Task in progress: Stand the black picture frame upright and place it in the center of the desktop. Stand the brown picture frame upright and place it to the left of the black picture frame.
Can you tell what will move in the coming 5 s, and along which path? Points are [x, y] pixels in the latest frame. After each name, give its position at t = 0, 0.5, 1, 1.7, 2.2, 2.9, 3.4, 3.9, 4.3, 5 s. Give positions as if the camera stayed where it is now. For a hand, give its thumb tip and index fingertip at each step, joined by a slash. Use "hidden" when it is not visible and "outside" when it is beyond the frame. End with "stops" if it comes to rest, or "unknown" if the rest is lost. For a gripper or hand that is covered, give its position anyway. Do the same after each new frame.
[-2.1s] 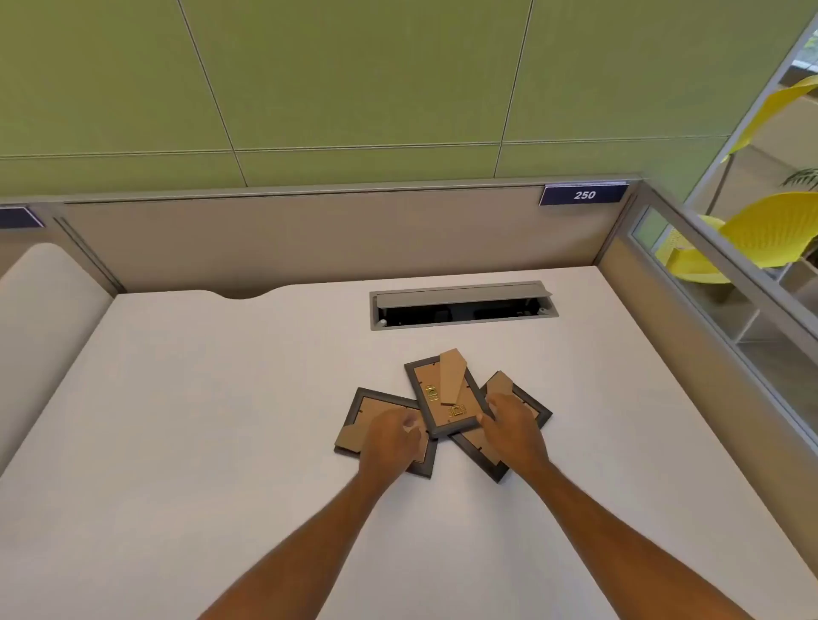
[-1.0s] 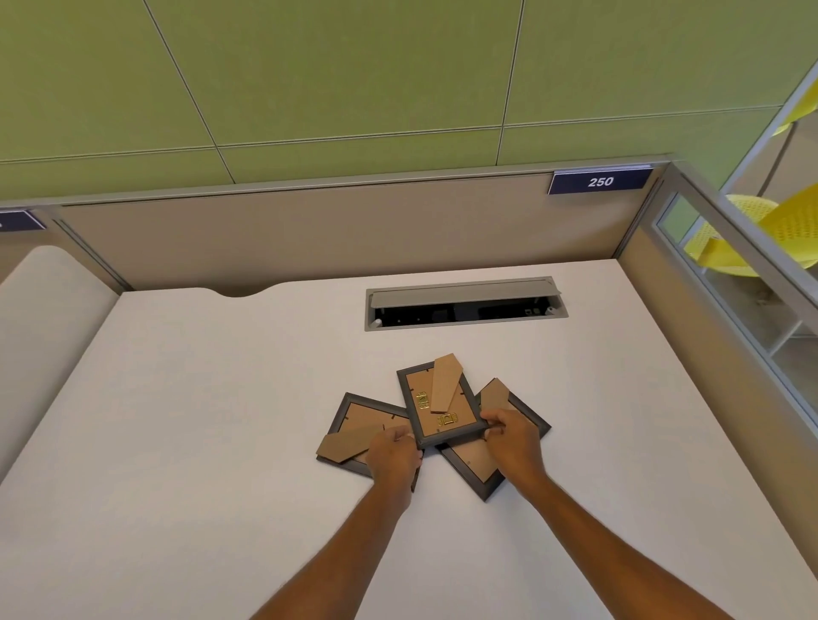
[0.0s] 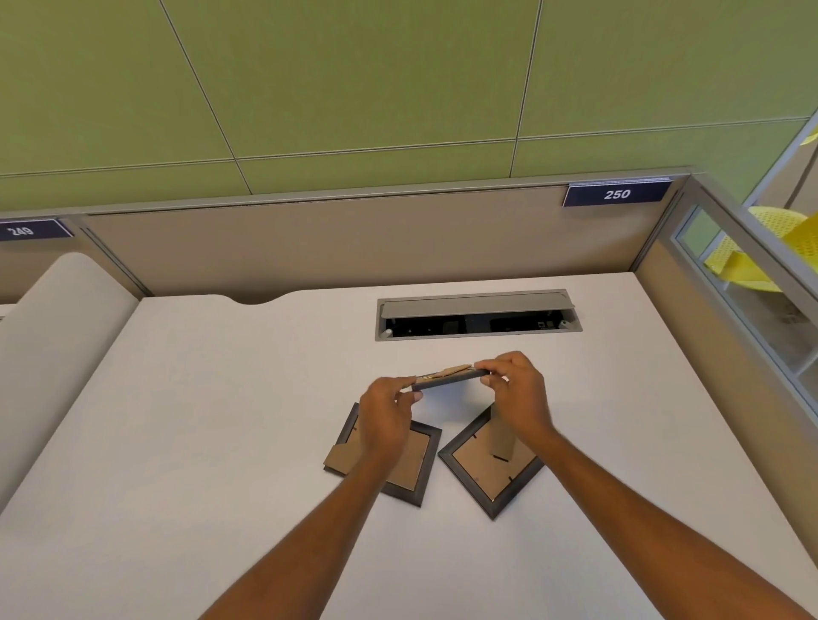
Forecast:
left hand: [412, 392]/[412, 380] [410, 353]/[412, 346] [404, 331]/[412, 337] [394, 346]/[420, 356] [395, 337]/[424, 344] [414, 319]/[431, 331] [415, 327]/[430, 339] [413, 331]/[423, 348] [384, 331]/[404, 349] [339, 414]/[359, 425]
right hand: [488, 378]/[479, 365] [486, 341]/[476, 332] [484, 328]/[473, 320] [475, 338]/[464, 330] [468, 331]/[457, 339] [468, 318]/[462, 333] [465, 324]/[459, 337] [469, 324]/[461, 337] [479, 326]/[477, 331] [450, 397]/[447, 403]

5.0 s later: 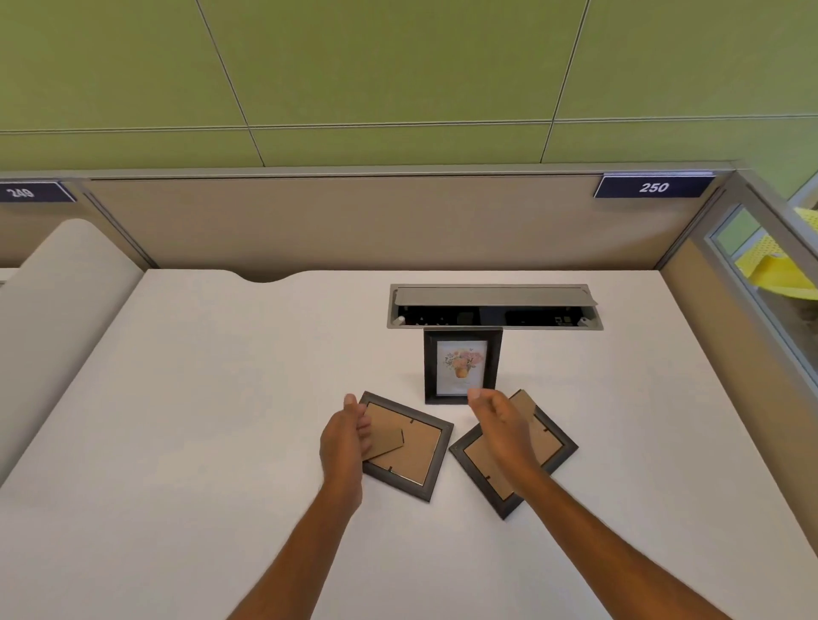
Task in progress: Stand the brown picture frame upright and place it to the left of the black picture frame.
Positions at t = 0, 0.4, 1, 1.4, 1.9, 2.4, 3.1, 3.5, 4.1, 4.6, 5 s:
brown picture frame with birthday print: [400, 444] [393, 445] [387, 448] [386, 447] [381, 447] [376, 448] [374, 441] [372, 453] [377, 455] [370, 455] [362, 448]
left hand: [351, 405]/[370, 416] [378, 493]/[378, 498] [378, 490]/[387, 494] [379, 481]/[386, 492] [369, 494]/[372, 494] [346, 484]/[347, 479] [316, 462]/[332, 465] [315, 463]/[334, 466] [323, 469]/[341, 476] [317, 466]/[336, 473] [307, 450]/[331, 449]
right hand: [468, 395]/[464, 400] [429, 438]/[436, 413] [417, 457]/[426, 421] [418, 463]/[424, 424] [442, 465]/[419, 429] [427, 454]/[402, 425] [388, 450]/[383, 431] [380, 444]/[381, 427] [386, 428]/[386, 429] [379, 429]/[379, 426] [374, 423]/[375, 417]

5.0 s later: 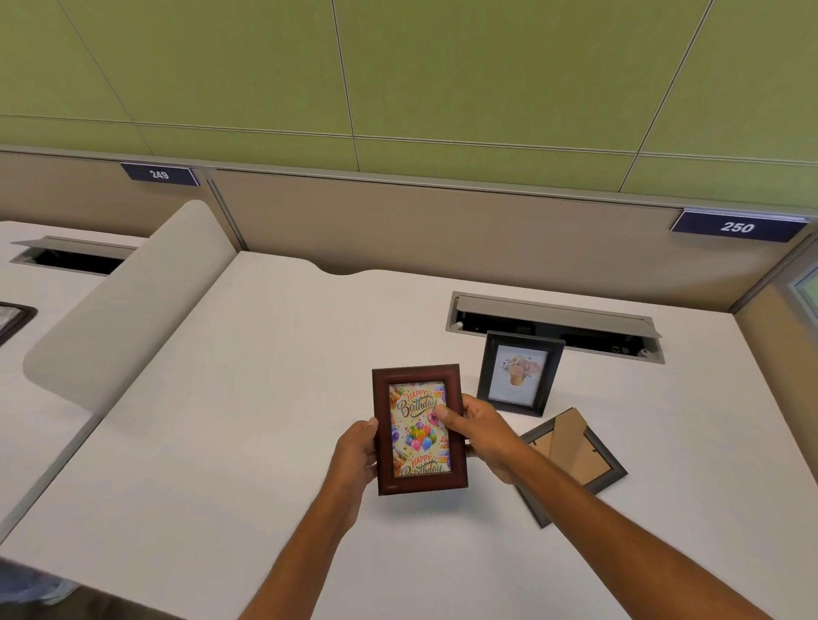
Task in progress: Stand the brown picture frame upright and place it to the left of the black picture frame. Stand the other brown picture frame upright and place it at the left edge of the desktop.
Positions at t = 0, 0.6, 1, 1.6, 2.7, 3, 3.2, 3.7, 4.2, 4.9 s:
brown picture frame with birthday print: [419, 430] [421, 415] [429, 387] [426, 369] stops
brown picture frame with donut print: [565, 465] [565, 465] [565, 465] [565, 465] [565, 465] [565, 465] [565, 465] [559, 468] [558, 474] [532, 466]
left hand: [373, 420]/[392, 425] [386, 362]/[408, 394] [400, 332]/[423, 360] [403, 321]/[414, 337] [371, 383]/[386, 399] [448, 429]/[455, 429] [494, 439]/[497, 443] [515, 442]/[502, 441] [506, 434]/[501, 444] [481, 470]/[468, 465]
right hand: [436, 406]/[435, 403] [439, 418]/[434, 404] [445, 388]/[443, 379] [440, 366]/[440, 356] [508, 431]/[517, 415] [564, 450]/[573, 437] [586, 473]/[605, 458] [592, 466]/[609, 452] [605, 460]/[605, 468] [574, 440]/[576, 440]

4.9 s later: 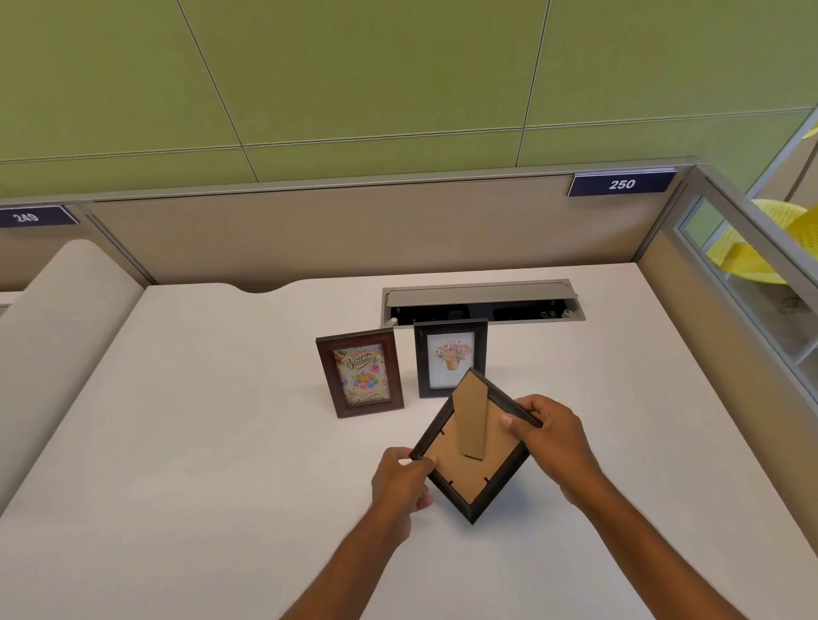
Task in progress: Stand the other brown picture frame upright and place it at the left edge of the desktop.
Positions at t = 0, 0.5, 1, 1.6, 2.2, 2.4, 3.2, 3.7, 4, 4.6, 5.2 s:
brown picture frame with donut print: [476, 446] [442, 448] [434, 460] [446, 470] [442, 474] [443, 470] [436, 457] [435, 453] [435, 453] [436, 453] [435, 462]
left hand: [429, 461]/[417, 460] [398, 427]/[428, 461] [406, 461]/[421, 450] [417, 465]/[425, 449] [412, 465]/[421, 452] [411, 467]/[419, 448] [409, 456]/[417, 442] [411, 460]/[411, 446] [400, 475]/[389, 455] [381, 501]/[378, 489] [388, 429]/[424, 440]
right hand: [506, 413]/[508, 413] [461, 448]/[456, 442] [449, 503]/[455, 454] [463, 460]/[459, 453] [467, 471]/[466, 454] [469, 471]/[468, 451] [459, 456]/[458, 441] [456, 459]/[458, 439] [464, 477]/[472, 445] [467, 504]/[481, 471] [484, 433]/[458, 446]

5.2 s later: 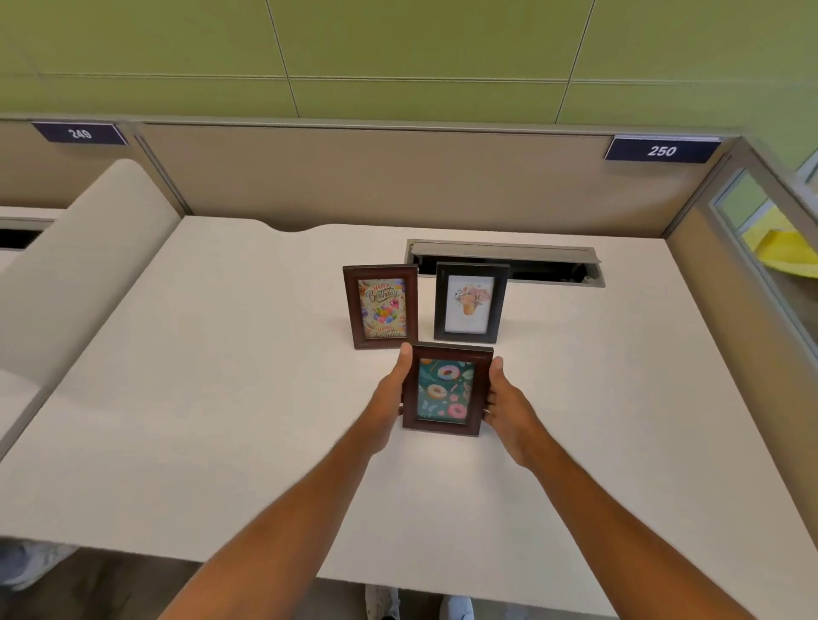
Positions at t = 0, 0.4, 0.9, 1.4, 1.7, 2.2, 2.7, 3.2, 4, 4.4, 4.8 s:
brown picture frame with donut print: [445, 389] [426, 383] [333, 351] [217, 294] [191, 265] [176, 229] [190, 219] [186, 221] stops
left hand: [405, 347]/[438, 362] [379, 346]/[411, 357] [266, 323]/[315, 328] [147, 272]/[200, 275] [118, 243]/[171, 244] [115, 214]/[154, 213] [131, 203]/[170, 211] [130, 207]/[170, 217] [123, 261]/[156, 268] [173, 248]/[213, 258] [261, 225]/[298, 245]
right hand: [494, 364]/[468, 376] [475, 349]/[450, 367] [366, 311]/[356, 324] [248, 251]/[237, 275] [221, 226]/[208, 247] [200, 197]/[194, 216] [209, 192]/[206, 212] [205, 195]/[199, 212] [213, 185]/[220, 210] [226, 165]/[225, 200] [347, 157]/[334, 190]

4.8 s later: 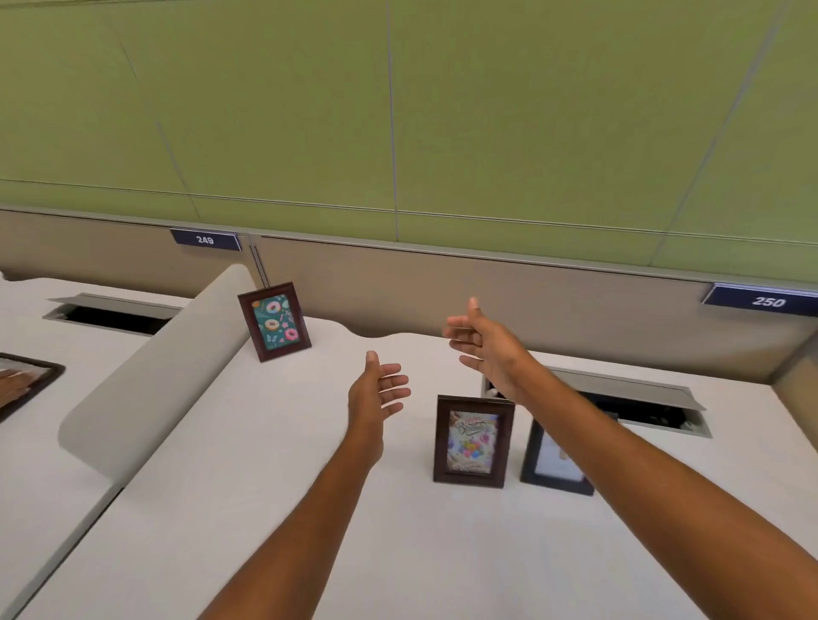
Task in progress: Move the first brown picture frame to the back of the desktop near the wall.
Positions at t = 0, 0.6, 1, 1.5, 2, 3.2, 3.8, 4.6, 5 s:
brown picture frame with birthday print: [472, 441] [472, 441] [473, 439] [466, 440] [453, 387] [461, 330] stops
left hand: [373, 355]/[401, 374] [433, 391]/[440, 400] [437, 396]/[459, 412] [432, 391]/[449, 407] [416, 340]/[439, 359] [437, 290]/[451, 309] [436, 294]/[448, 311] [481, 352]/[468, 355] [529, 397]/[523, 413]
right hand: [469, 303]/[446, 327] [521, 387]/[514, 390] [510, 407]/[496, 420] [503, 404]/[486, 417] [486, 348]/[468, 362] [485, 300]/[475, 310] [489, 294]/[478, 308] [604, 316]/[582, 338] [628, 388]/[608, 416]

